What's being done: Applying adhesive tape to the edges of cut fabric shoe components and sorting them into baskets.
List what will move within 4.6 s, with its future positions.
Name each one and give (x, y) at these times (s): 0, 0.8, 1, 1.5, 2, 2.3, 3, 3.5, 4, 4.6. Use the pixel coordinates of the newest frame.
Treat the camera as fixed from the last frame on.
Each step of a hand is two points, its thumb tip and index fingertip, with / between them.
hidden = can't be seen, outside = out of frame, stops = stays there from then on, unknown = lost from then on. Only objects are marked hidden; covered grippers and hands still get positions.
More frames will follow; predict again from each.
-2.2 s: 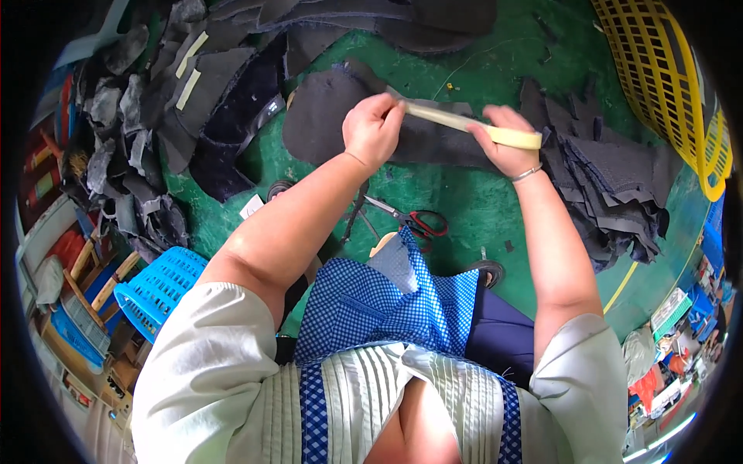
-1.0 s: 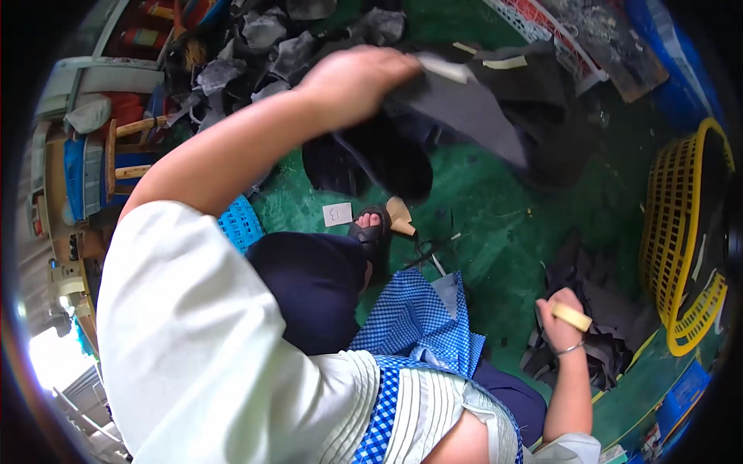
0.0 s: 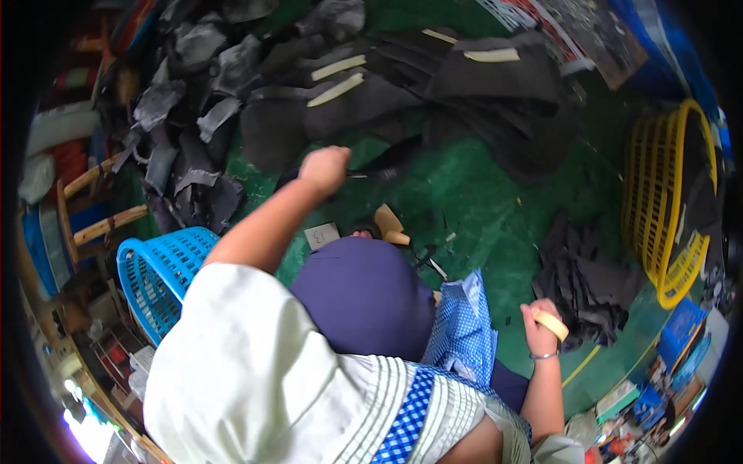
roll of pale yellow tape: (551, 325) outside outside (516, 357) (547, 309) (554, 236) (558, 282) (573, 305) (564, 316) (553, 263)
stack of dark gray fabric pieces: (586, 288) (586, 288) (586, 288) (586, 288) (568, 273) (531, 253) (551, 254) (578, 278) stops
dark gray fabric shoe piece: hidden hidden hidden hidden hidden hidden (510, 253) (518, 278) (518, 278) (499, 259)
left hand: (335, 163)/(336, 162) (456, 91)/(484, 86) (565, 183)/(581, 184) (608, 287)/(623, 251) (530, 333)/(539, 282) (531, 318)/(512, 274) (491, 249)/(524, 231) (552, 304)/(545, 301) (536, 301)/(530, 299) (511, 253)/(511, 244)

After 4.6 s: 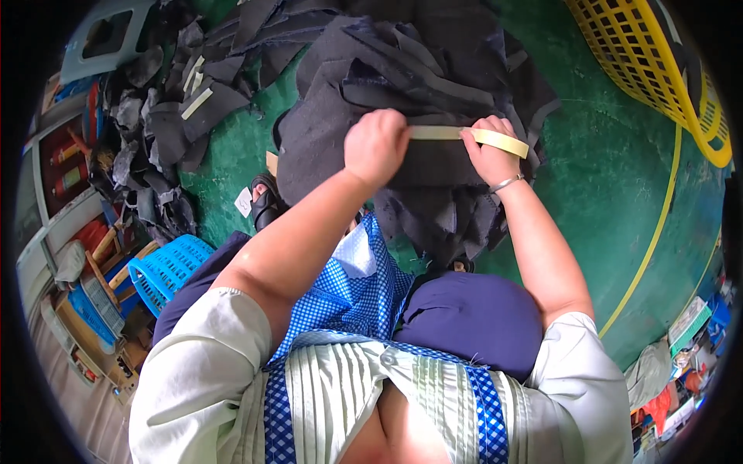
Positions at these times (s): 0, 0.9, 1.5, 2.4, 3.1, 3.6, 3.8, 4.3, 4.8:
roll of pale yellow tape: (500, 142) (514, 182) (544, 189) (498, 144) (462, 152) (477, 221) (497, 193) (490, 183) (488, 158)
dark gray fabric shoe piece: (389, 157) (196, 109) (213, 128) (213, 128) hidden hidden hidden hidden hidden
dark gray fabric shoe piece: hidden (386, 153) (386, 153) (402, 163) (211, 114) (222, 124) stops
dark gray fabric shoe piece: hidden hidden hidden hidden (375, 163) (377, 153) (380, 164) (360, 168) (360, 168)
left hand: (412, 145)/(404, 132) (198, 158)/(188, 121) (446, 197)/(432, 200) (399, 177)/(430, 146) (270, 160)/(273, 110) (351, 181)/(380, 141) (362, 203)/(361, 154) (446, 185)/(435, 201) (387, 160)/(369, 165)
right hand: (464, 133)/(475, 134) (452, 180)/(480, 142) (483, 182)/(537, 122) (461, 161)/(471, 154) (437, 132)/(442, 132) (448, 197)/(452, 189) (441, 199)/(463, 180) (433, 199)/(455, 119) (445, 154)/(454, 156)

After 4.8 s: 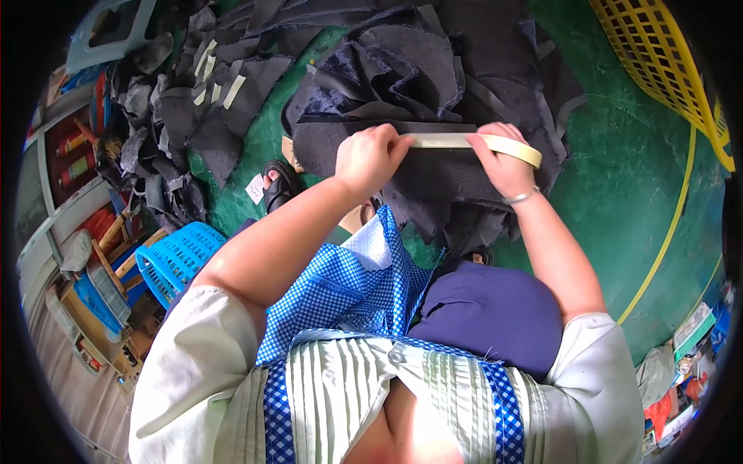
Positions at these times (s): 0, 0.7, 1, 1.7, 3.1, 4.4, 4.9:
roll of pale yellow tape: (511, 148) (486, 150) (495, 135) (440, 205) (510, 178) (524, 119) (488, 138)
dark gray fabric shoe piece: (412, 162) (392, 173) (396, 164) (186, 106) (201, 114) stops
dark gray fabric shoe piece: hidden hidden hidden (384, 149) (384, 149) (393, 151) (145, 104)
left hand: (409, 147)/(390, 152) (413, 205)/(419, 152) (403, 202)/(418, 147) (175, 126)/(162, 89) (476, 170)/(469, 182) (399, 183)/(428, 144) (159, 119)/(147, 90)
right hand: (468, 143)/(477, 145) (447, 158)/(463, 156) (474, 166)/(484, 160) (417, 204)/(415, 189) (446, 199)/(462, 107) (490, 147)/(501, 142) (433, 148)/(457, 131)

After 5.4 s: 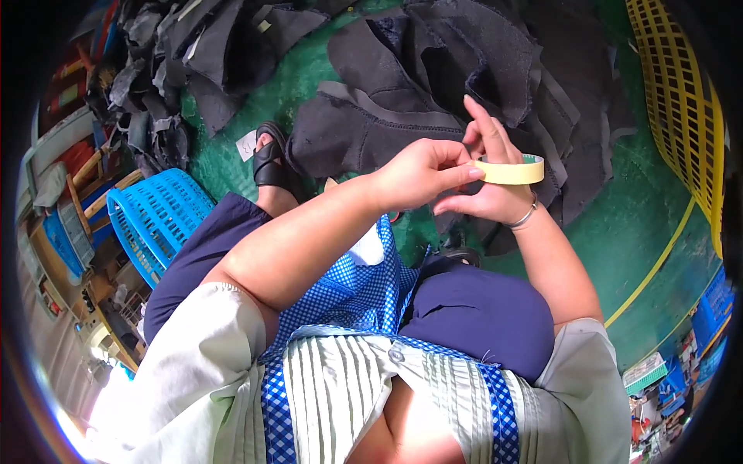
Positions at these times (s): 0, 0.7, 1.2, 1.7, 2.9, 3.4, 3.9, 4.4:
roll of pale yellow tape: (509, 169) (483, 141) (473, 112) (472, 207) (554, 225) (559, 202) (530, 168) (584, 184)
dark gray fabric shoe piece: (377, 139) (377, 139) (383, 148) (262, 47) (230, 27) stops
dark gray fabric shoe piece: hidden hidden hidden (398, 102) (443, 130) (443, 130) (434, 132) (466, 115)
left hand: (474, 172)/(468, 184) (395, 132)/(384, 135) (402, 174)/(425, 139) (177, 74)/(208, 15) (528, 196)/(513, 208) (474, 164)/(456, 159) (455, 147)/(453, 122) (390, 118)/(430, 97)
right hand: (440, 204)/(468, 102) (439, 142)/(454, 136) (441, 136)/(454, 128) (433, 202)/(443, 174) (485, 230)/(550, 160) (541, 192)/(550, 157) (499, 149)/(510, 151) (537, 153)/(550, 166)

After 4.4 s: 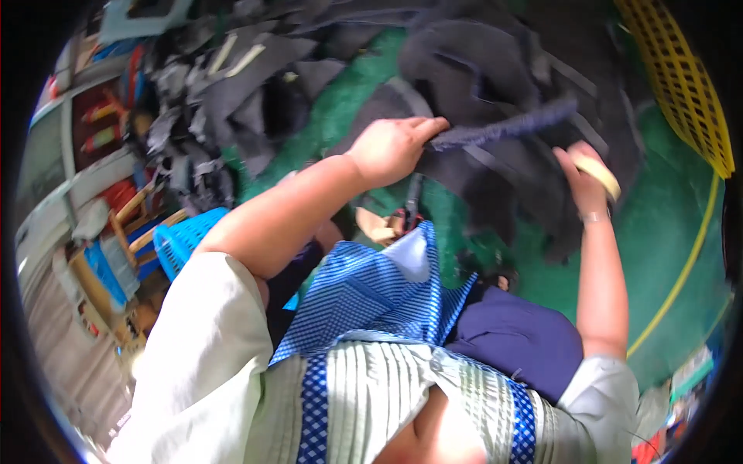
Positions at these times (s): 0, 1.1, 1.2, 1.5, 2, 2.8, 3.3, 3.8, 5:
roll of pale yellow tape: (598, 176) (547, 203) (575, 194) (571, 184) (536, 185) (562, 204) (594, 198) (568, 176) (600, 208)
dark gray fabric shoe piece: (476, 133) (259, 69) stops
dark gray fabric shoe piece: hidden (451, 155) (451, 155) (451, 155) (440, 159) (453, 178) (453, 178) (453, 178) (479, 165)
left hand: (405, 148)/(436, 123) (516, 183)/(508, 191) (513, 180)/(501, 185) (467, 157)/(451, 156) (470, 172)/(467, 162) (538, 206)/(530, 220) (515, 159)/(502, 160) (510, 169)/(519, 141) (499, 148)/(502, 141)
right hand: (547, 156)/(563, 166) (499, 214)/(508, 148) (534, 185)/(557, 134) (538, 167)/(543, 154) (505, 174)/(517, 175) (502, 230)/(538, 150) (578, 173)/(576, 162) (541, 157)/(551, 160) (580, 169)/(587, 178)

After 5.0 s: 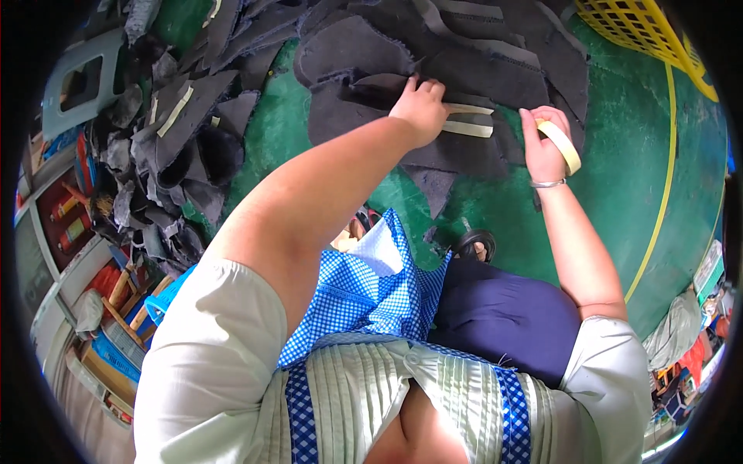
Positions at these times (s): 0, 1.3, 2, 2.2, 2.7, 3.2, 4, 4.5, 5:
roll of pale yellow tape: (558, 146) (515, 172) (519, 182) (522, 186) (538, 189) (514, 174) (536, 135) (495, 117) (522, 104)
dark gray fabric shoe piece: (412, 102) (212, 109) stops
dark gray fabric shoe piece: hidden (418, 130) (419, 152) (419, 152) (419, 152) (422, 156) (428, 161) stops
left hand: (436, 119)/(438, 111) (275, 113)/(284, 98) (486, 178)/(473, 190) (493, 184)/(486, 196) (453, 167)/(438, 168) (440, 190)/(459, 169) (467, 132)/(455, 138) (418, 94)/(396, 97) (423, 130)/(434, 107)
right hand: (524, 113)/(535, 120) (485, 171)/(483, 163) (462, 222)/(493, 120) (485, 202)/(504, 123) (502, 177)/(510, 177) (484, 169)/(496, 166) (486, 155)/(502, 87) (461, 106)/(474, 107) (485, 130)/(499, 119)

